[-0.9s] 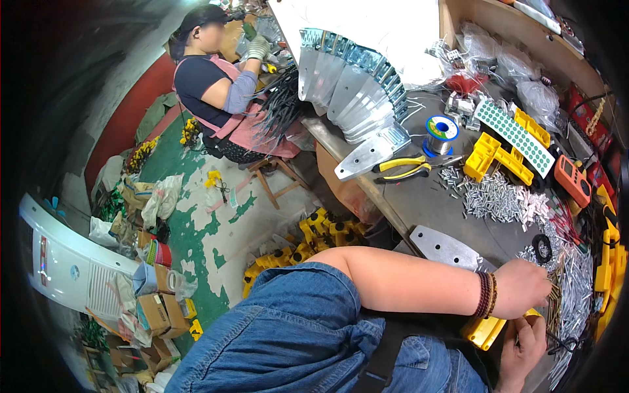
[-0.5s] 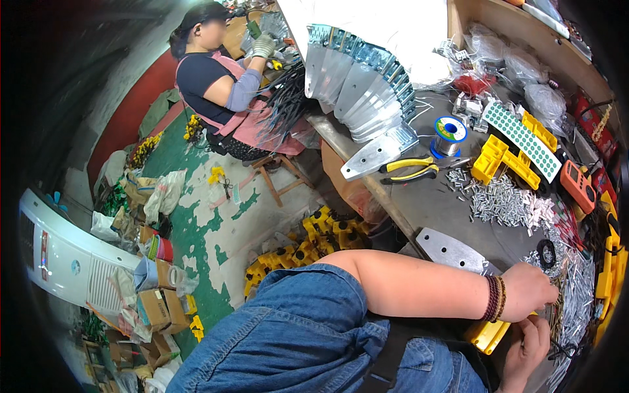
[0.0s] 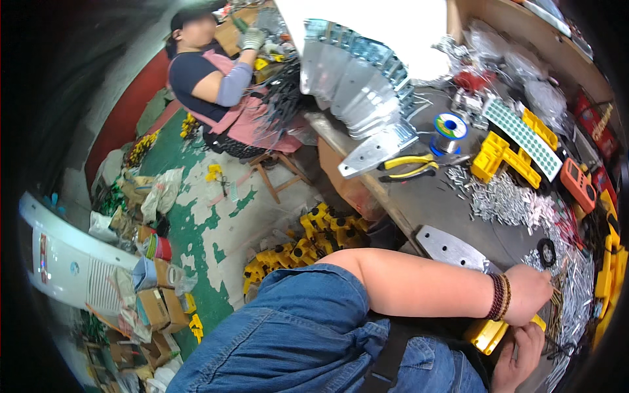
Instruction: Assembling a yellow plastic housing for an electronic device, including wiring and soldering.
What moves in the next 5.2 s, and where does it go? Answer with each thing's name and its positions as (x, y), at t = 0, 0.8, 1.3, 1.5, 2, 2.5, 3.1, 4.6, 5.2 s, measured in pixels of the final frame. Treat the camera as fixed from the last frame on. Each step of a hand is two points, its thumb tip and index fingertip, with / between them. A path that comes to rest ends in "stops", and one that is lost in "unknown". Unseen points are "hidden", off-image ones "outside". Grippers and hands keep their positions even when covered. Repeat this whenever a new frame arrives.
yellow plastic tool housing with metal plate: (493, 324) (500, 298) (500, 298) (500, 298) (500, 298) (499, 295) (500, 297) (494, 299) (491, 297)
left hand: (522, 315)/(527, 299) (465, 212)/(462, 198) (460, 190)/(457, 184) (480, 226)/(484, 218) (459, 346)/(472, 334) (457, 350)/(506, 318) (497, 249)/(504, 232) (519, 307)/(523, 290) (504, 317)/(528, 301)
right hand: (508, 338)/(519, 325) (504, 223)/(510, 219) (530, 247)/(534, 248) (506, 328)/(515, 320) (483, 350)/(490, 344) (541, 333)/(547, 327) (534, 269)/(536, 259) (545, 282)/(545, 273) (550, 319)/(556, 307)

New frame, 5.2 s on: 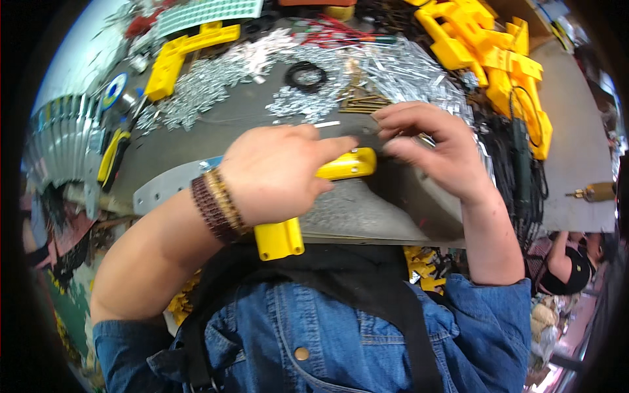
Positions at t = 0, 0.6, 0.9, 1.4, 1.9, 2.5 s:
yellow plastic tool housing with metal plate: (280, 182) (286, 182) (287, 181) (287, 182) (292, 186) (296, 175)
black electric screwdriver: (521, 159) (570, 179) (509, 168) (482, 132) (488, 116) (501, 168)
left hand: (322, 187)/(344, 144) (326, 185)/(348, 144) (332, 186)/(358, 145) (330, 188)/(355, 148) (335, 191)/(353, 146) (337, 167)/(356, 139)
right hand: (401, 142)/(396, 123) (566, 164)/(559, 138) (509, 186)/(500, 100) (504, 163)/(456, 81) (562, 159)/(477, 66) (560, 268)/(496, 78)

